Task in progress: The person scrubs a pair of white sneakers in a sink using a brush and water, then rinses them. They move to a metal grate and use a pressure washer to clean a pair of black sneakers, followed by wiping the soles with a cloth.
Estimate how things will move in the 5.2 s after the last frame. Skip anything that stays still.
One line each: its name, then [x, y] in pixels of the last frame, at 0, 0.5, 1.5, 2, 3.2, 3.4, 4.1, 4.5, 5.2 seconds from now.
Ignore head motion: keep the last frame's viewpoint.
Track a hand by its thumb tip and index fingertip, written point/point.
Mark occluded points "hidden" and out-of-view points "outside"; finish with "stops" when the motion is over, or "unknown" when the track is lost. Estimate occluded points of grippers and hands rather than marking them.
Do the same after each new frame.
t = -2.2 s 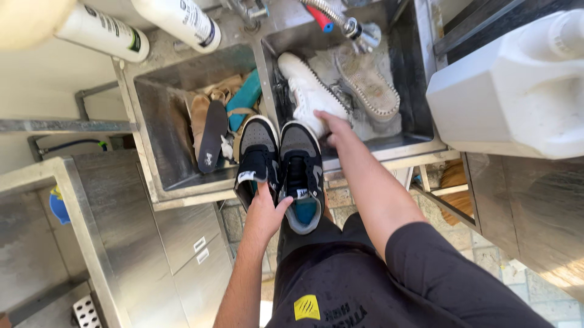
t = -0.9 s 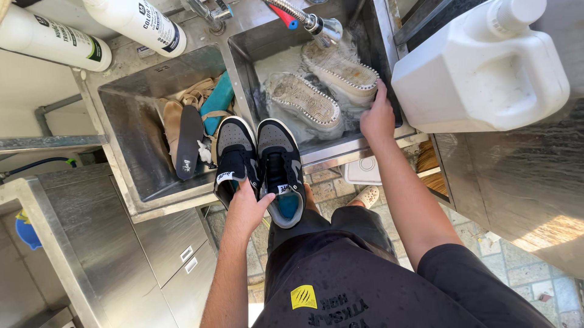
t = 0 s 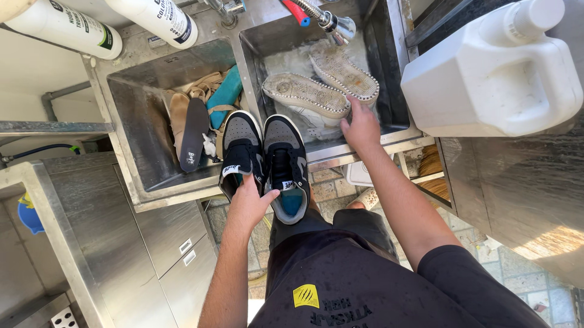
white sneaker: [307, 98] [305, 98] [281, 83] [270, 81] [271, 79] [276, 78] [268, 99] stops
white sneaker: [345, 75] [345, 75] [345, 75] [324, 76] [310, 92] [315, 88] [309, 93] [316, 96] [299, 115]
black and grey sneaker: [242, 155] [239, 155] [239, 154] [228, 152] [228, 152] [228, 152] [228, 152] [228, 152] [213, 176]
black and grey sneaker: [286, 168] [283, 167] [284, 165] [285, 181] [285, 181] [285, 181] [285, 181] [285, 181] [257, 180]
left hand: [277, 192]/[249, 171] [276, 192]/[243, 171] [280, 192]/[254, 178] [281, 109]/[279, 105] [282, 112]/[282, 108] [286, 110]/[287, 102] [302, 122]/[309, 111] [309, 122]/[307, 101] [260, 199]/[234, 204]
right hand: [342, 121]/[349, 95] [342, 125]/[349, 95] [299, 125]/[300, 96] [330, 116]/[350, 79] [322, 136]/[332, 99] [327, 131]/[337, 96] [374, 142]/[379, 129] [374, 152]/[378, 139] [367, 190]/[366, 179]

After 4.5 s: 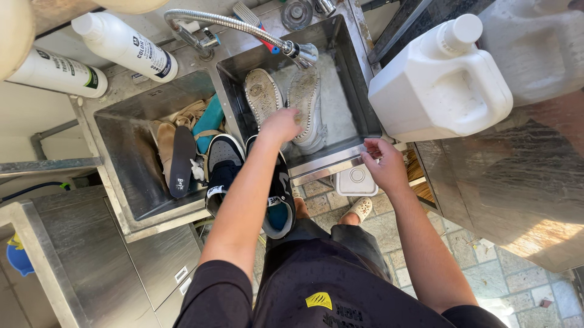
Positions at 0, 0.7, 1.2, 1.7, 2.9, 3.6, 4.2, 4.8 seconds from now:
white sneaker: [306, 105] [291, 123] [291, 123] [291, 123] [291, 123] hidden hidden hidden
black and grey sneaker: [223, 170] [212, 185] [207, 178] [255, 199] [501, 145] [370, 109] [359, 122] [359, 122]
black and grey sneaker: [278, 194] [255, 187] [247, 183] [285, 234] [512, 189] [405, 120] [400, 112] [395, 81]
black pressure washer gun: hidden hidden hidden hidden [580, 41] [580, 41] [560, 36] outside
left hand: [301, 130]/[298, 110] [258, 205]/[232, 212] [239, 199]/[224, 208] [268, 235]/[253, 234] [494, 179]/[477, 173] [397, 127]/[380, 124] [412, 131]/[402, 129] [378, 103]/[389, 90]
right hand: [363, 154]/[366, 142] [360, 191]/[359, 181] [387, 214]/[387, 206] [428, 246]/[431, 240] [533, 242]/[537, 237] [580, 122]/outside [552, 67]/[561, 54] outside

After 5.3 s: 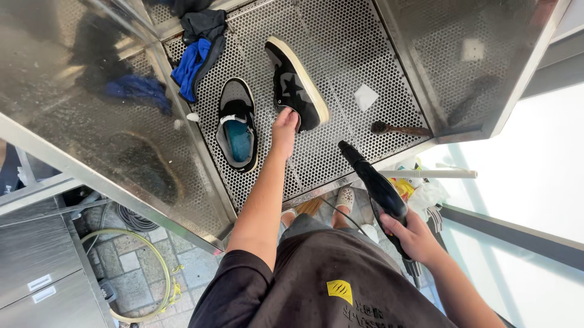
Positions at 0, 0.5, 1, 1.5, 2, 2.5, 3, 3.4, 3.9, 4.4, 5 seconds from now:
black and grey sneaker: [297, 85] [295, 91] [295, 90] [295, 91] [296, 89] [296, 91] [293, 101] [297, 101] stops
black pressure washer gun: [381, 193] [377, 189] [373, 190] [371, 188] [370, 188] [369, 183] [384, 191] [386, 199] [377, 192] [369, 194] [379, 189]
left hand: [294, 114]/[294, 107] [299, 124]/[299, 113] [300, 124]/[301, 112] [301, 125]/[301, 111] [300, 123]/[296, 112] [301, 126]/[304, 113] [296, 116]/[289, 126] [296, 124]/[284, 115] [298, 114]/[288, 106] [299, 109]/[289, 103] [298, 133]/[297, 109]
right hand: [384, 219]/[385, 220] [377, 209]/[379, 217] [371, 212]/[376, 217] [368, 212]/[373, 215] [369, 213]/[374, 211] [365, 205]/[377, 218] [385, 220]/[380, 212] [384, 226]/[387, 231] [373, 215]/[383, 229] [363, 217]/[368, 225] [374, 215]/[378, 220]

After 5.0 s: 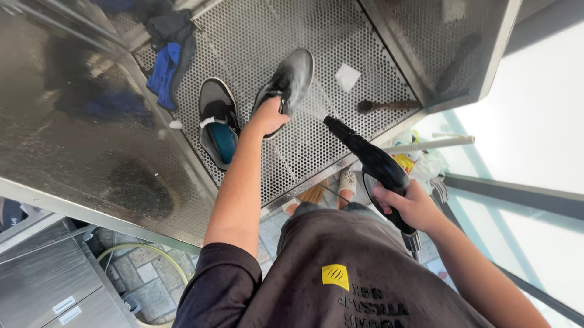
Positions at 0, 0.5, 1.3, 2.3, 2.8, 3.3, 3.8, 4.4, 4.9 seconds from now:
black and grey sneaker: [286, 89] [284, 89] [283, 88] [282, 89] [281, 89] [281, 90] [283, 89] [280, 89] [285, 107]
black pressure washer gun: [377, 164] [383, 157] [376, 140] [377, 160] [374, 159] [371, 158] [373, 158] [385, 132] [390, 160]
left hand: [290, 119]/[285, 94] [287, 118]/[286, 98] [286, 116]/[286, 104] [286, 119]/[284, 105] [281, 95]/[284, 101] [280, 94]/[280, 100] [291, 101]/[288, 99] [288, 107]/[280, 96] [279, 104]/[268, 105]
right hand: [376, 191]/[381, 196] [378, 178]/[388, 194] [371, 161]/[377, 172] [375, 182]/[385, 192] [375, 187]/[376, 185] [370, 187]/[374, 187] [370, 179]/[375, 186] [382, 161]/[383, 169] [387, 185]/[387, 182]

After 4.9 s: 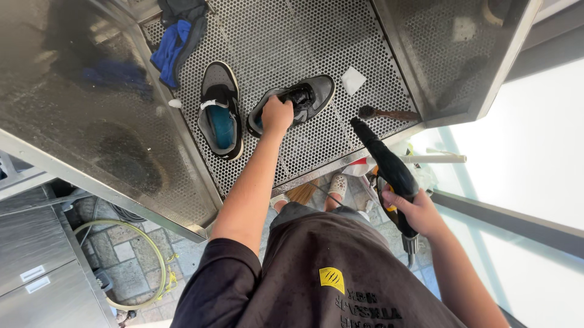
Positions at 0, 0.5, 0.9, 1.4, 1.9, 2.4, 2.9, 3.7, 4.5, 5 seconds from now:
black and grey sneaker: [294, 104] [303, 88] [306, 82] [303, 87] [303, 88] [303, 86] [302, 85] [291, 76] [289, 82] [286, 83]
black pressure washer gun: [391, 170] [387, 177] [383, 182] [380, 172] [381, 173] [382, 172] [383, 173] [380, 174] [359, 158] [367, 149]
left hand: [289, 100]/[278, 99] [319, 98]/[320, 88] [311, 83]/[302, 78] [298, 75]/[301, 72] [296, 68]/[298, 74] [295, 62]/[293, 77] [299, 68]/[298, 75] [287, 71]/[283, 76] [294, 90]/[296, 91] [292, 91]/[296, 93]
right hand: [385, 195]/[385, 192] [383, 205]/[383, 203] [375, 205]/[378, 211] [374, 201]/[378, 206] [375, 201]/[381, 206] [375, 201]/[382, 202] [377, 202]/[383, 203] [371, 205]/[380, 206] [352, 183]/[364, 183] [358, 175]/[373, 176]

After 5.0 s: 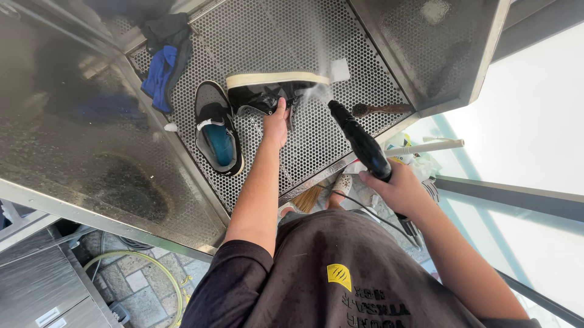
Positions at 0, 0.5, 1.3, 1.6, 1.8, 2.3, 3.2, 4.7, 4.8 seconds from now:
black and grey sneaker: [274, 93] [276, 92] [288, 96] [285, 97] [291, 101] [293, 103] [286, 103] stops
black pressure washer gun: [366, 149] [375, 145] [405, 53] [392, 43] stops
small white cleaning sponge: [339, 70] [339, 70] [339, 70] [351, 66] [351, 70] [308, 90] [288, 128] [291, 122] [293, 120]
left hand: [281, 100]/[285, 102] [281, 102]/[281, 104] [322, 132]/[299, 105] [311, 141]/[290, 118] [308, 147]/[288, 126] [305, 153]/[288, 124] [298, 154]/[279, 123] [298, 157]/[279, 127] [298, 150]/[274, 133]
right hand: [362, 176]/[376, 175] [369, 176]/[376, 176] [410, 61]/[428, 52] [359, 81]/[353, 67] [353, 81]/[345, 68] [310, 106]/[302, 92] [296, 129]/[295, 124] [301, 124]/[298, 122] [301, 118]/[300, 115]

